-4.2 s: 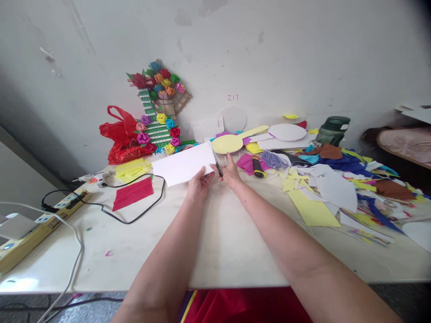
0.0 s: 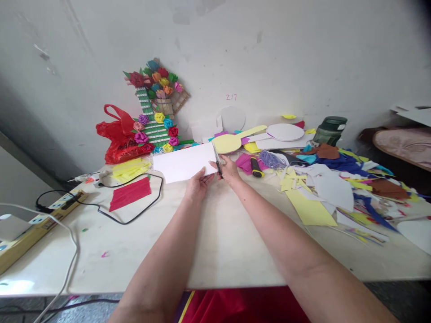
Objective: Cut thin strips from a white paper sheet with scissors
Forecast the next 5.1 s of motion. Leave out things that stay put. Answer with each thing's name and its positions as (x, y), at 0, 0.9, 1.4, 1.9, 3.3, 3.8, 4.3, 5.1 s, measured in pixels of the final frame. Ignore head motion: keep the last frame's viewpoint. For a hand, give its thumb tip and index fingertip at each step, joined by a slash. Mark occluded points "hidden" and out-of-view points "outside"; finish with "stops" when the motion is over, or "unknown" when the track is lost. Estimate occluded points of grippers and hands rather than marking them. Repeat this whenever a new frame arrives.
white paper sheet: (185, 164) (187, 164) (187, 164) (188, 163) (191, 164) (192, 164) (191, 164) (175, 172)
thin white paper strip: hidden hidden hidden hidden hidden hidden (225, 151) (220, 165)

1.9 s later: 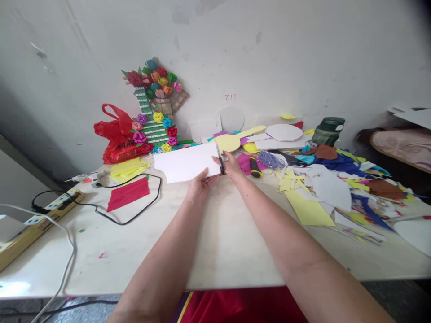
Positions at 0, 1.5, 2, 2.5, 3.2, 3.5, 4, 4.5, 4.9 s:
white paper sheet: (187, 163) (190, 164) (191, 164) (190, 164) (174, 172) (168, 174) stops
black-handled scissors: (221, 161) (222, 161) (222, 161) (222, 161) (218, 164) (209, 171) (203, 174) (198, 175) (195, 175)
thin white paper strip: hidden hidden hidden (224, 151) (219, 165) (214, 173) (211, 174) (213, 171) (204, 169)
right hand: (215, 159)/(221, 151) (216, 156)/(223, 150) (217, 158)/(223, 150) (216, 158)/(221, 154) (212, 164)/(214, 162) (205, 173)/(205, 171) (206, 174)/(206, 175) (210, 169)/(208, 172) (204, 175)/(208, 181)

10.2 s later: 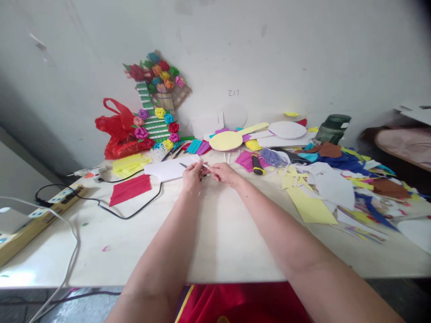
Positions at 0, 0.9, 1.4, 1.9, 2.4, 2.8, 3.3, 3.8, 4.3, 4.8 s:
left hand: (203, 160)/(203, 163) (196, 160)/(196, 160) (192, 159)/(193, 160) (189, 159)/(191, 159) (197, 159)/(198, 160) (195, 160)/(198, 160) (202, 160)/(203, 162) stops

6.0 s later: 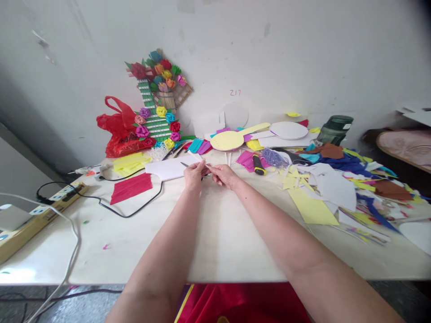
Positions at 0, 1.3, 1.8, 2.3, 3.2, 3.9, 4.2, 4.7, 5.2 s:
thin white paper strip: (208, 167) (215, 173) (216, 175) (217, 175) (217, 175) (216, 175) (215, 175) (211, 170) (206, 167)
left hand: (206, 160)/(205, 163) (206, 160)/(206, 162) (205, 160)/(205, 161) (203, 160)/(203, 161) (203, 160)/(203, 162) (206, 160)/(208, 161) (205, 159)/(207, 160) (198, 157)/(200, 159) (190, 158)/(193, 158)

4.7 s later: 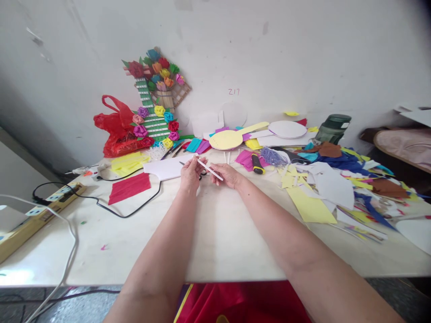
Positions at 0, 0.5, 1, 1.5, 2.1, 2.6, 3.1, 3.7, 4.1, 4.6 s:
thin white paper strip: (209, 170) (204, 167) (203, 164) (205, 164) (203, 163) (211, 150) (232, 159) (233, 160) (230, 160) (230, 157)
left hand: (197, 157)/(198, 158) (188, 157)/(191, 157) (200, 158)/(200, 161) (200, 159)/(201, 160) (196, 157)/(197, 159) (188, 156)/(190, 155) (191, 156)/(193, 157) stops
right hand: (211, 165)/(208, 173) (211, 170)/(211, 176) (210, 170)/(210, 174) (209, 167)/(209, 171) (211, 167)/(212, 171) (221, 159)/(220, 163) (236, 166)/(240, 166) (233, 166)/(236, 166) (233, 166)/(230, 161) (236, 165)/(233, 154)

